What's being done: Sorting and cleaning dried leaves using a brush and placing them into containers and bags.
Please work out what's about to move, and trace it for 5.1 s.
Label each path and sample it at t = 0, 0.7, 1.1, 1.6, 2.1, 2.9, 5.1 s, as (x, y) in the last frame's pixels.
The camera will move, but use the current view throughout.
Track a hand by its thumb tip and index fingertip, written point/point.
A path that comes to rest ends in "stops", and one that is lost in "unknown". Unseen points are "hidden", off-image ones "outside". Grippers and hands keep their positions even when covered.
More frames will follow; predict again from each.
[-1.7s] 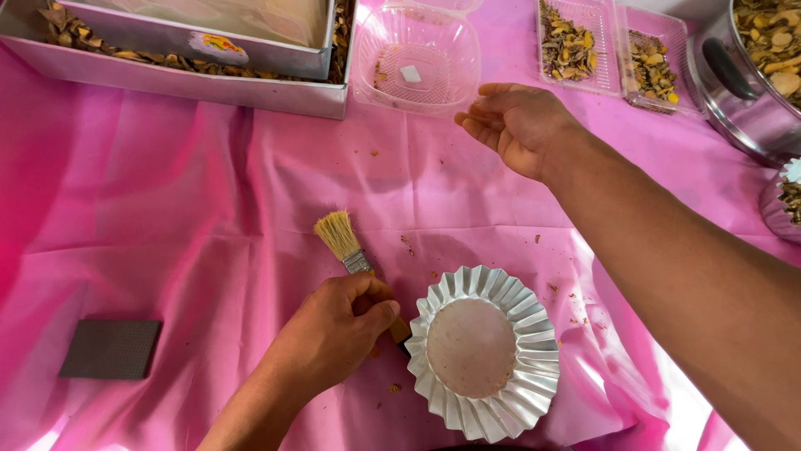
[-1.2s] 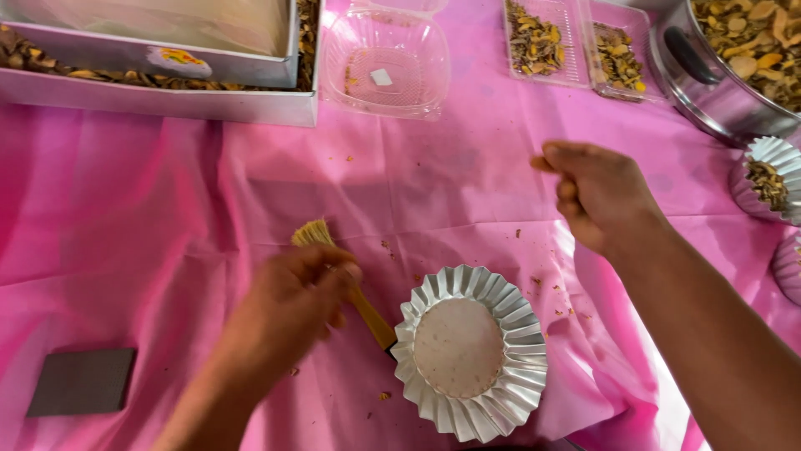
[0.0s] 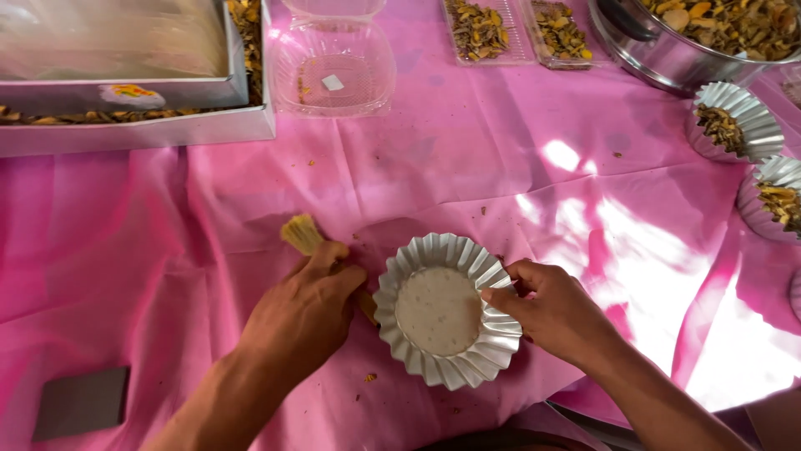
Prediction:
paintbrush with yellow and black handle: (335, 271) (210, 340) (173, 314) (318, 312) (375, 319) (386, 340) hidden
empty fluted metal tin: (447, 309) (460, 337) stops
open clear clamshell container of dried leaves: (522, 31) (522, 31) (522, 31) (522, 31) (515, 112) (470, 164) (470, 164)
left hand: (354, 296)/(356, 293) (245, 281)/(260, 286) (199, 248)/(239, 284) (338, 296)/(328, 317) (390, 314)/(382, 326) (397, 347)/(399, 338) unknown
right hand: (489, 290)/(498, 303) (540, 196)/(533, 190) (532, 119)/(541, 87) (526, 80)/(512, 81) (550, 159)/(586, 138) (532, 184)/(531, 195) (646, 286)/(652, 303)

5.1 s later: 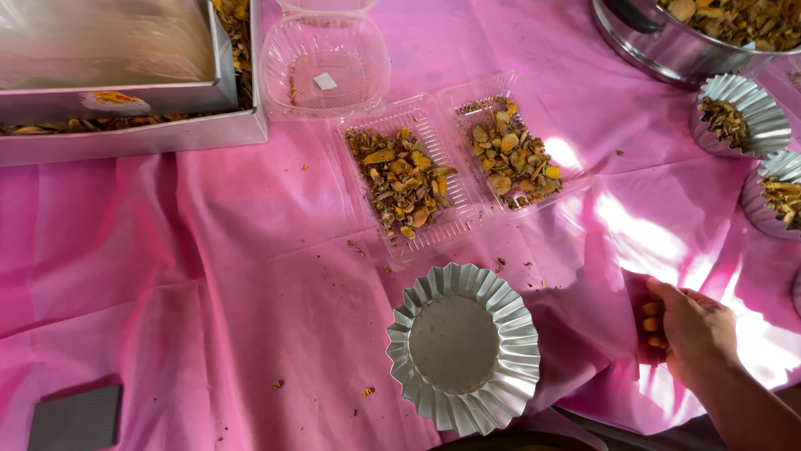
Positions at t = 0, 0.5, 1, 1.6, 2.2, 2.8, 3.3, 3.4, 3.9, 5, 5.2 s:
paintbrush with yellow and black handle: hidden hidden (91, 395) (269, 382) (272, 394) (278, 421) (279, 429) (280, 431) (280, 441) (283, 427) (280, 419)

